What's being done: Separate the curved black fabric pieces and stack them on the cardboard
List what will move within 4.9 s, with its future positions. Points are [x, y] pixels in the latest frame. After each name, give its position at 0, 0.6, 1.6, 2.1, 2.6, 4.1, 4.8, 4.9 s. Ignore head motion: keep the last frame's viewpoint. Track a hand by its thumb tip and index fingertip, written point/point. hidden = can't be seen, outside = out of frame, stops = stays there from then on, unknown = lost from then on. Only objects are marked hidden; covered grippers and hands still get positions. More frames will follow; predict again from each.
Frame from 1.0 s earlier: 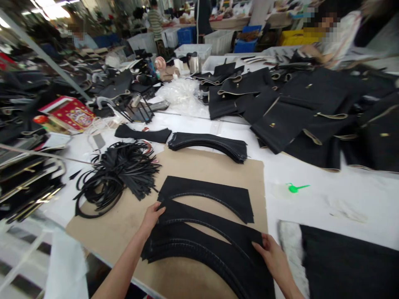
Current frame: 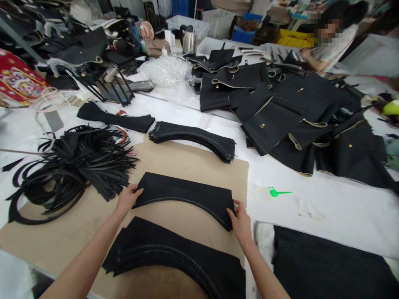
left hand: [143, 189]/[138, 193] [141, 186]/[137, 191] [140, 189]/[139, 189] [139, 189]/[139, 188] [137, 190]/[134, 188] [187, 298]/[200, 285] outside/[200, 287] outside/[199, 287]
right hand: [230, 208]/[233, 202] [225, 209]/[227, 208] [229, 210]/[228, 208] [226, 208]/[227, 207] [225, 208]/[226, 209] [214, 291]/[209, 285] [210, 292]/[206, 290] [211, 291]/[206, 290]

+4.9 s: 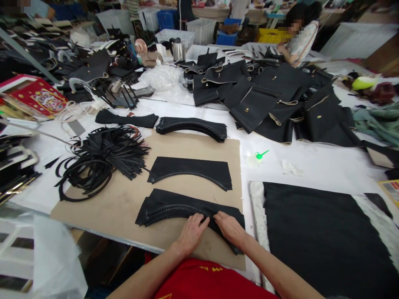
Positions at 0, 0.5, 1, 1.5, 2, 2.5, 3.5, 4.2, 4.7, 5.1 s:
curved black fabric piece: [190, 202] [190, 202] [191, 185] [183, 192] [188, 197] [185, 198] [187, 186] [188, 170] stops
left hand: [199, 229]/[210, 219] [199, 230]/[208, 220] [207, 217]/[209, 211] [150, 202]/[151, 198] [154, 197]/[151, 193] [148, 199]/[146, 195] [149, 181]/[149, 182] [159, 169]/[156, 171] [161, 166]/[158, 168] [158, 168]/[153, 171]
right hand: [218, 220]/[215, 222] [219, 218]/[216, 220] [211, 187]/[207, 185] [221, 206]/[216, 203] [230, 217]/[219, 205] [233, 220]/[226, 205] [229, 196]/[229, 196] [226, 174]/[228, 169] [225, 172]/[223, 172] [225, 173]/[223, 173]

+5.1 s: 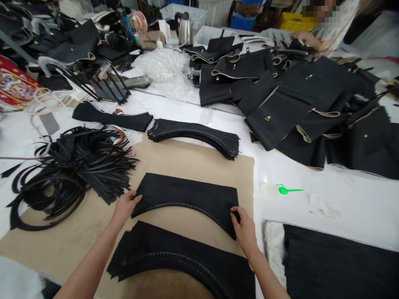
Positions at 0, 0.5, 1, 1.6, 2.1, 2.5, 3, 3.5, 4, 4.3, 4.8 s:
curved black fabric piece: [186, 196] [192, 197] [187, 196] [195, 198] [191, 196] [192, 198] [191, 197] [188, 203] stops
left hand: [143, 196]/[137, 200] [141, 196]/[137, 200] [141, 196]/[139, 197] [141, 196]/[141, 197] [142, 197]/[140, 198] [155, 198]/[157, 191] [174, 209]/[183, 201] [188, 273]/[199, 265] [184, 298]/[197, 282] outside/[196, 283] [194, 298]/[201, 286]
right hand: [236, 214]/[233, 211] [231, 213]/[232, 209] [235, 212]/[233, 209] [234, 214]/[234, 210] [233, 213]/[233, 210] [238, 214]/[236, 211] [229, 217]/[225, 210] [217, 275]/[211, 268] [212, 287]/[206, 282] [210, 281]/[202, 269] [214, 271]/[205, 267]

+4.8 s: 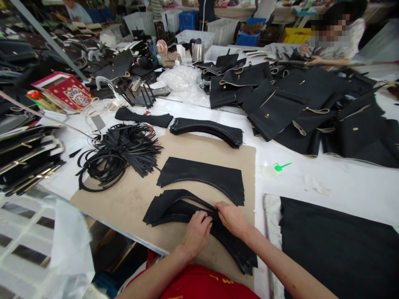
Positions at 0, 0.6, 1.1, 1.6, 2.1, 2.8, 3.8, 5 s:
curved black fabric piece: [196, 199] [199, 207] [192, 201] [194, 205] [194, 212] [199, 205] [200, 208] hidden
left hand: [210, 225]/[214, 221] [206, 235]/[213, 226] [201, 216]/[204, 209] [173, 202]/[175, 202] [167, 200]/[163, 198] [164, 194]/[160, 191] [166, 191]/[163, 188] unknown
right hand: [223, 210]/[217, 210] [221, 215]/[214, 215] [208, 206]/[204, 208] [209, 211]/[204, 211] [227, 226]/[213, 219] [249, 237]/[250, 235] [247, 231]/[247, 233] unknown

